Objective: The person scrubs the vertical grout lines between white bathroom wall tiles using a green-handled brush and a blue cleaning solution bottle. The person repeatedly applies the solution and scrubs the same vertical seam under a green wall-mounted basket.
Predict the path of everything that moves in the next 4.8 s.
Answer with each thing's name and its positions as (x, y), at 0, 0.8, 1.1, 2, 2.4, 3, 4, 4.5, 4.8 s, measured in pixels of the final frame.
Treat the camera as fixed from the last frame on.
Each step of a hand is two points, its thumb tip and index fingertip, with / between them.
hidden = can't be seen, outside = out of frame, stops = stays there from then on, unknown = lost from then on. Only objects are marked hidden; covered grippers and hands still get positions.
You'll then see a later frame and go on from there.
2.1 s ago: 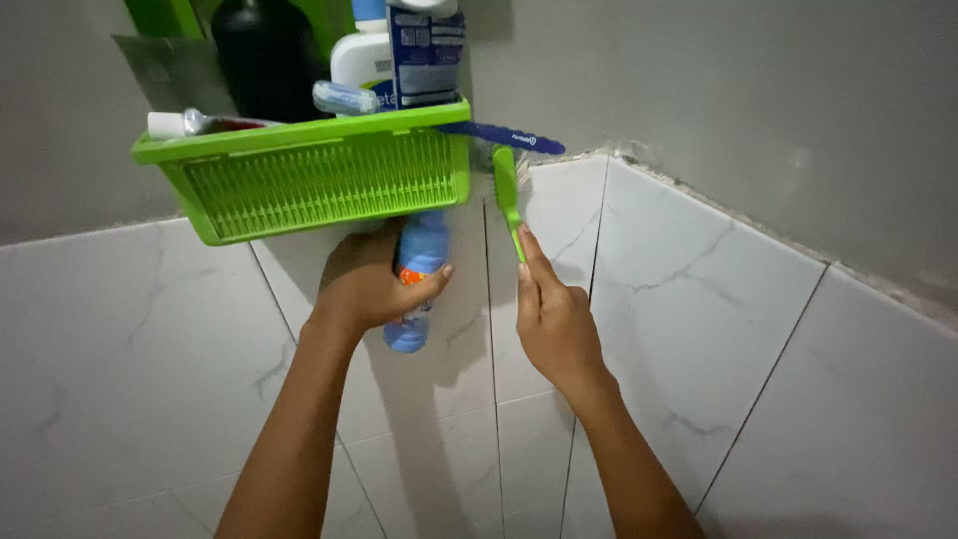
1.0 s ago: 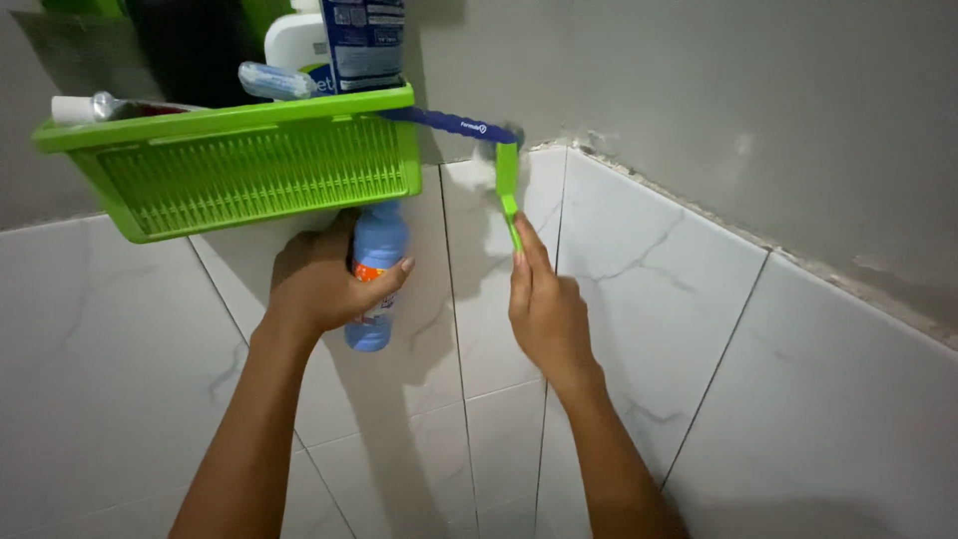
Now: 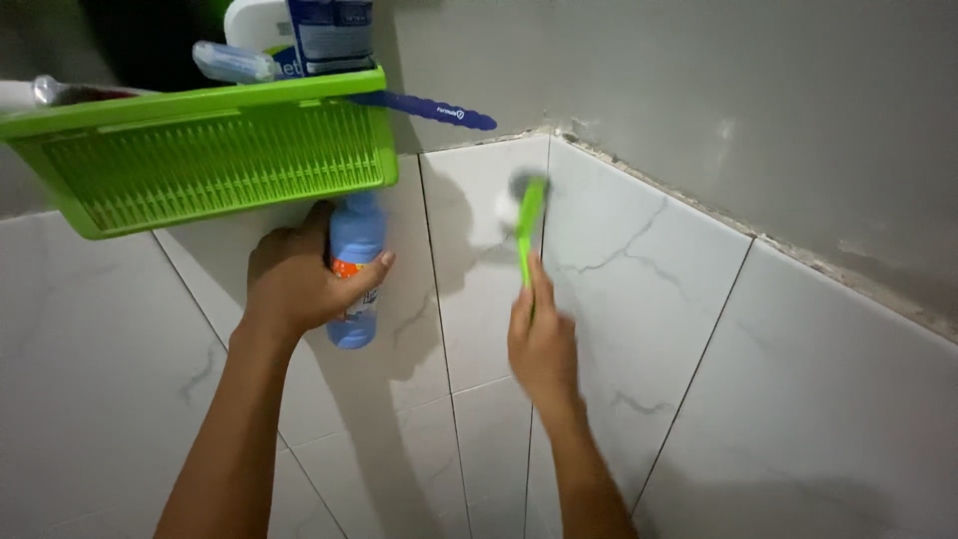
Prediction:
blue cleaning solution bottle: (355, 271) (360, 271) (367, 294) (391, 327) (389, 327) (384, 325) (388, 396) stops
green-handled scrub brush: (527, 225) (530, 191) (526, 349) (503, 252) (466, 380) (462, 374) (501, 305) (484, 343) (480, 320)
left hand: (394, 263)/(342, 226) (397, 257)/(344, 232) (401, 289)/(346, 258) (418, 320)/(376, 302) (416, 322)/(377, 301) (415, 320)/(374, 295) (411, 392)/(379, 372) (410, 396)/(376, 378) (404, 396)/(369, 382)
right hand: (528, 296)/(529, 256) (529, 264)/(534, 225) (523, 406)/(527, 376) (510, 319)/(509, 284) (475, 428)/(473, 391) (466, 426)/(467, 392) (501, 356)/(505, 325) (486, 395)/(483, 368) (487, 382)/(481, 351)

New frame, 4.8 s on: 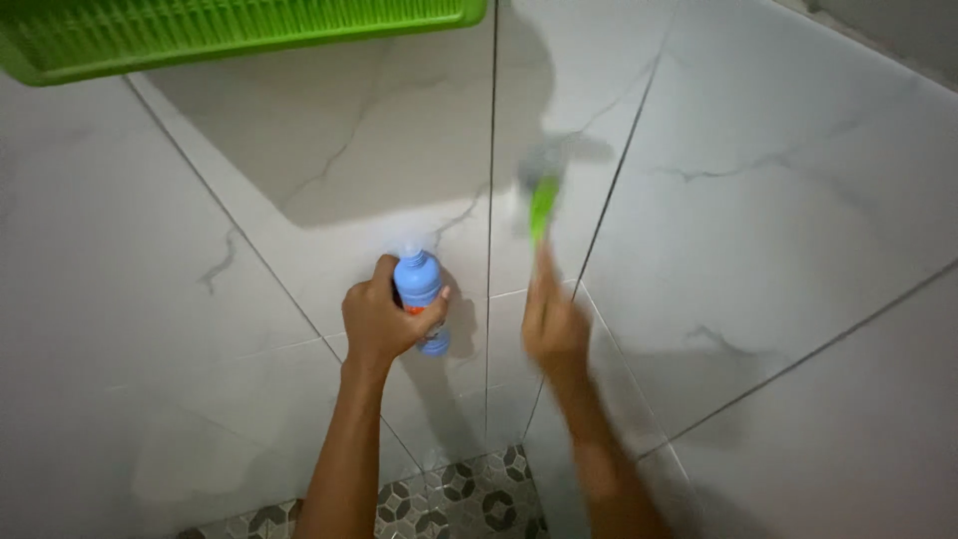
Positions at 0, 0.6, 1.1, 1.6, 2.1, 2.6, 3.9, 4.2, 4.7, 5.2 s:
blue cleaning solution bottle: (424, 299) (426, 302) (421, 300) (423, 295) (424, 298) (427, 297) (407, 269) (418, 220) (418, 172) (411, 179)
green-handled scrub brush: (540, 214) (557, 216) (608, 145) (568, 281) (559, 326) (559, 305) (506, 281) (511, 50) outside (600, 226)
left hand: (447, 296)/(406, 278) (450, 299)/(410, 280) (446, 299)/(402, 280) (451, 299)/(405, 279) (450, 298)/(405, 285) (453, 296)/(407, 283) (434, 267)/(395, 239) (452, 211)/(399, 186) (444, 160)/(390, 123) (445, 164)/(388, 140)
right hand: (544, 287)/(538, 251) (552, 277)/(565, 239) (593, 223)/(607, 173) (559, 328)/(562, 298) (553, 375)/(560, 344) (553, 350)/(556, 323) (513, 341)/(510, 305) (522, 160)/(516, 88) (598, 115)/(584, 35) (586, 285)/(599, 251)

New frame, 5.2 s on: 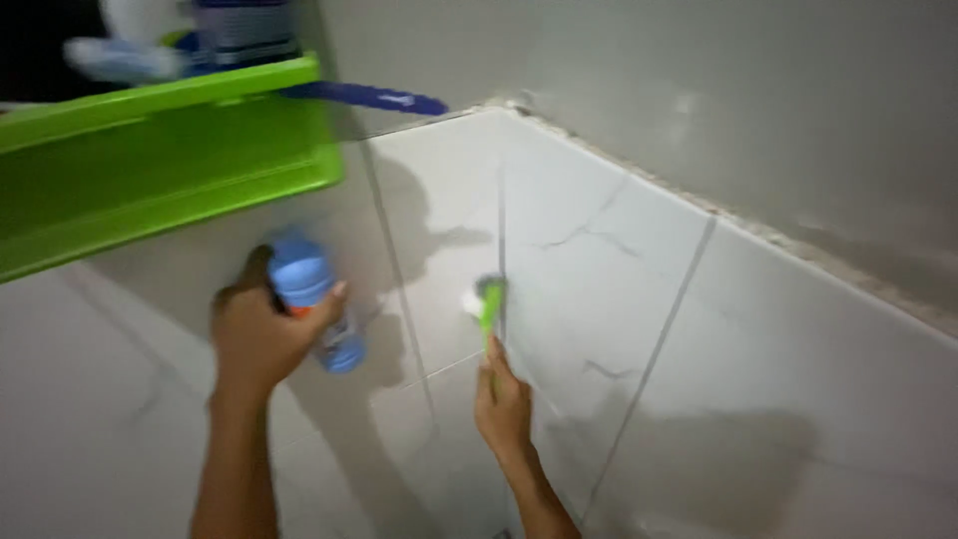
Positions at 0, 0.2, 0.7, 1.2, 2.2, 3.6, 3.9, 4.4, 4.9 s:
blue cleaning solution bottle: (314, 304) (312, 306) (331, 316) (333, 309) (341, 294) (165, 313) (54, 377) outside outside
green-handled scrub brush: (489, 314) (481, 170) (490, 361) (468, 291) (432, 273) (295, 388) (168, 296) (147, 277) (273, 229)
left hand: (342, 288)/(292, 275) (349, 294)/(288, 273) (366, 308)/(315, 274) (369, 302)/(313, 283) (364, 305)/(324, 261) (192, 357)/(98, 288) (85, 392)/outside (32, 311)/outside outside
right hand: (487, 365)/(494, 335) (483, 237)/(483, 194) (494, 405)/(494, 381) (472, 347)/(473, 315) (446, 330)/(441, 295) (315, 451)/(308, 410) (199, 369)/(193, 320) (161, 349)/(172, 297) (296, 311)/(303, 270)

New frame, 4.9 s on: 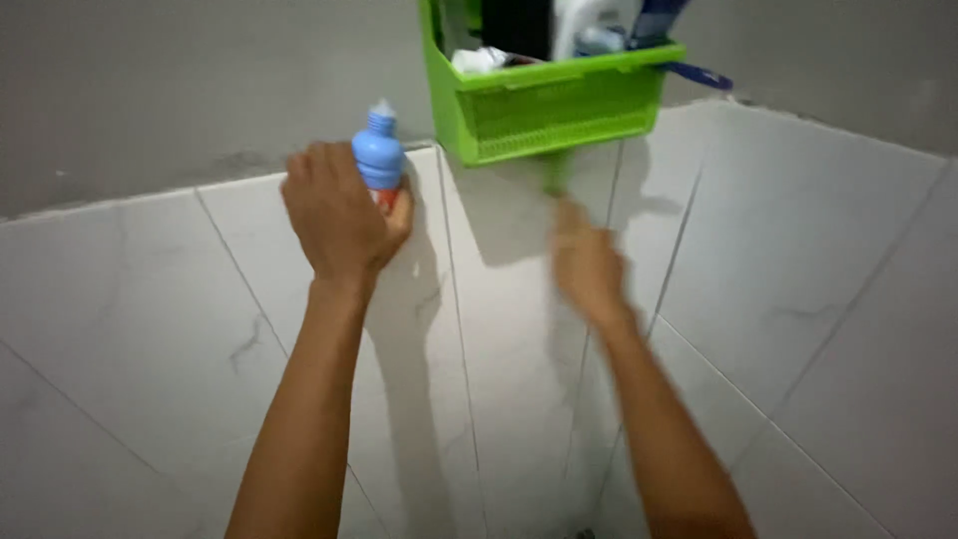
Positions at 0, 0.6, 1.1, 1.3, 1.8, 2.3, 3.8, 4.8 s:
green-handled scrub brush: (555, 180) (651, 169) (630, 169) (548, 188) (588, 183) (480, 199) (477, 309) (467, 222)
right hand: (565, 240)/(562, 214) (662, 207)/(649, 203) (629, 208)/(627, 193) (548, 232)/(549, 228) (601, 248)/(596, 222) (497, 259)/(489, 224) (488, 352)/(486, 324) (478, 276)/(477, 244)

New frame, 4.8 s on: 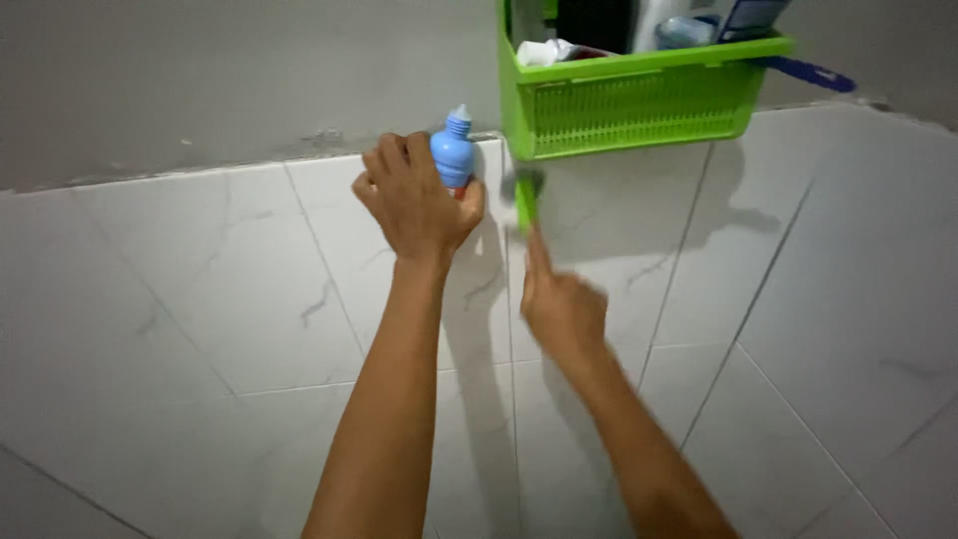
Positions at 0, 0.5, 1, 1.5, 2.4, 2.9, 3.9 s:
blue cleaning solution bottle: (454, 166) (452, 165) (442, 164) (438, 159) (437, 161) (436, 154) (435, 152)
green-handled scrub brush: (525, 210) (577, 189) (590, 189) (592, 226) (659, 306) (664, 270) (655, 183)
left hand: (469, 185)/(424, 154) (463, 186)/(428, 154) (462, 179)/(419, 153) (453, 173)/(411, 157) stops
right hand: (531, 265)/(533, 232) (576, 248)/(575, 213) (591, 242)/(590, 212) (597, 271)/(599, 229) (655, 350)/(667, 311) (672, 323)/(681, 292) (659, 248)/(658, 208)

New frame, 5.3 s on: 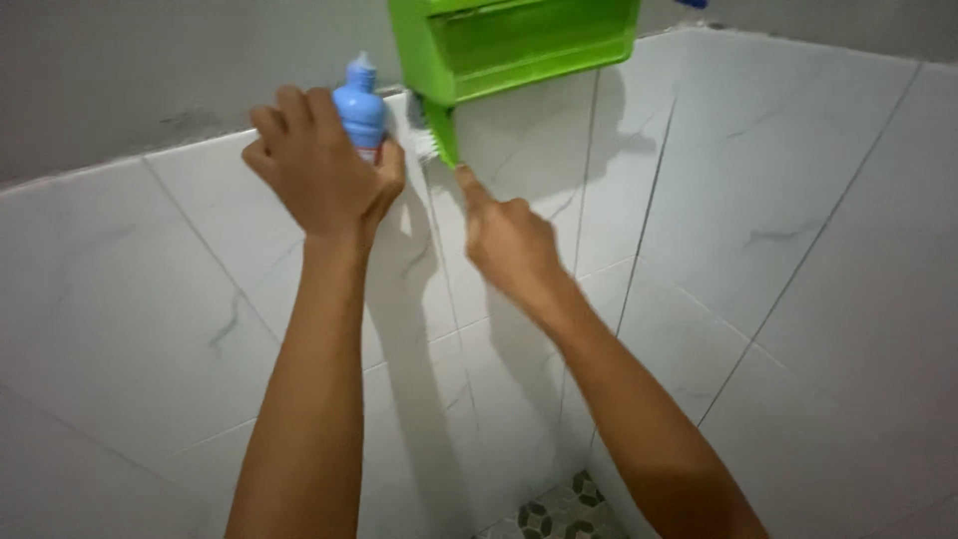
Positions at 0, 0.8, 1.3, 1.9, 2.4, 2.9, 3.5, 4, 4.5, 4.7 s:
blue cleaning solution bottle: (359, 127) (373, 134) (374, 142) (379, 144) (382, 149) (387, 208) (393, 240) (395, 277) (417, 298) (416, 286)
green-handled scrub brush: (445, 141) (592, 103) (457, 181) (463, 155) (473, 301) (479, 344) (474, 244) (458, 174) (481, 301) (478, 199)
left hand: (382, 138)/(331, 122) (397, 128)/(341, 116) (401, 134)/(342, 121) (401, 134)/(350, 126) (405, 146)/(347, 131) (401, 200)/(354, 175) (422, 231)/(375, 212) (424, 275)/(388, 259) (445, 288)/(404, 273) (441, 276)/(404, 262)
right hand: (484, 218)/(466, 167) (597, 165)/(599, 143) (497, 249)/(476, 209) (493, 227)/(479, 180) (490, 351)/(485, 315) (494, 390)/(490, 355) (486, 296)/(476, 261) (470, 235)/(459, 194) (500, 351)/(490, 318) (496, 259)/(493, 220)

